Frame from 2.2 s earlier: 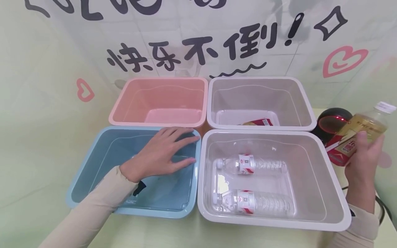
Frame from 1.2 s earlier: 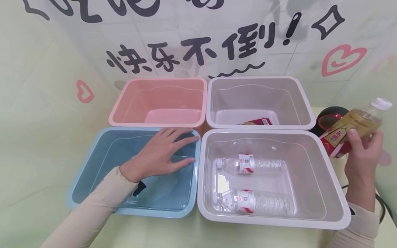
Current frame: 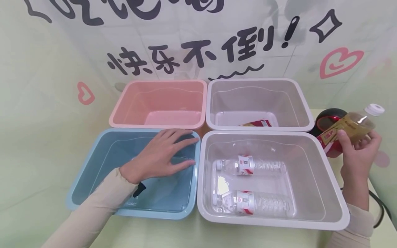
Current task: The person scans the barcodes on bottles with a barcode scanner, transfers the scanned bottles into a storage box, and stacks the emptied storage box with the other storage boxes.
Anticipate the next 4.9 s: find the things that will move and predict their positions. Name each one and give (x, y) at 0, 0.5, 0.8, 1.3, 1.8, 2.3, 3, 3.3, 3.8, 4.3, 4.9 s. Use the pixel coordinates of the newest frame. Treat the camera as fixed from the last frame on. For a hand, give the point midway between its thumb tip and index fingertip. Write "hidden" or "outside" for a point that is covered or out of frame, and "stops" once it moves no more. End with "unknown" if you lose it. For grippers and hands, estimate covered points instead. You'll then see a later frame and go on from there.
tea bottle with gold and red label: (347, 132) (344, 130) (344, 127) (338, 112) (312, 97) (272, 95) (262, 101) (237, 115) stops
right hand: (344, 129) (341, 128) (343, 124) (335, 107) (302, 93) (263, 98) (254, 103) (252, 103) (252, 119) (244, 136) (235, 157)

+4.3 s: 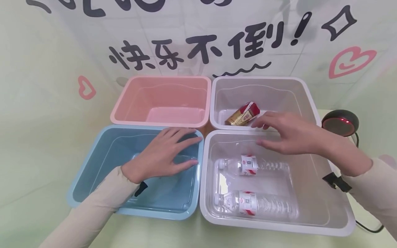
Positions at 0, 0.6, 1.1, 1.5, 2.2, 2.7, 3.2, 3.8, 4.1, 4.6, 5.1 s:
clear water bottle with red and white label: (253, 165) (253, 165) (251, 166) (249, 168) (249, 169) (255, 162) (285, 138) (328, 123) (345, 125) (356, 130) (355, 132)
right hand: (250, 137) (239, 157) (235, 167) (233, 167) (231, 169) (236, 161) (269, 138) (319, 115) (341, 112) (356, 118) (356, 123)

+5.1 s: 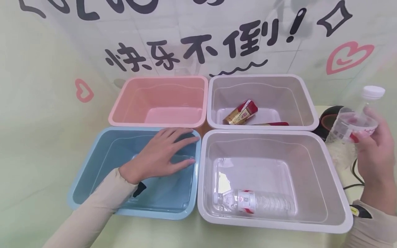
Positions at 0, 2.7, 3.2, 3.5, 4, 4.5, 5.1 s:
right hand: (353, 120) (345, 122) (340, 125) unknown

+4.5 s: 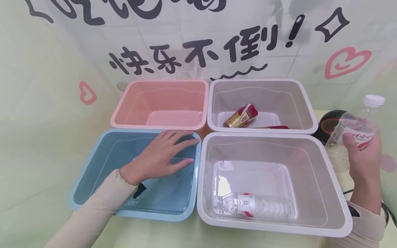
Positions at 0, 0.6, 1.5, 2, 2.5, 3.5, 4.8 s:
clear water bottle with red and white label: (354, 133) (350, 133) (342, 134) (347, 133) (346, 134) (340, 132) (342, 132)
right hand: (344, 126) (348, 127) (335, 129) (341, 127) (341, 125) (332, 130) (335, 133)

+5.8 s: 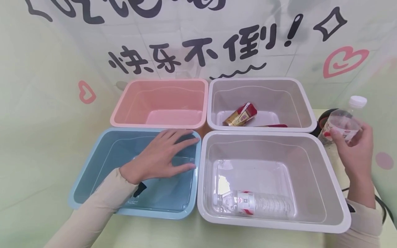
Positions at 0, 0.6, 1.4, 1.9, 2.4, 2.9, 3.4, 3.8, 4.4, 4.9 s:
clear water bottle with red and white label: (341, 128) (338, 116) (316, 93) (282, 82) (254, 81) (229, 83) (210, 77) (194, 78) (175, 80) (159, 83)
right hand: (334, 125) (330, 110) (304, 93) (272, 78) (245, 78) (223, 80) (202, 73) (187, 74) (172, 81) (157, 84)

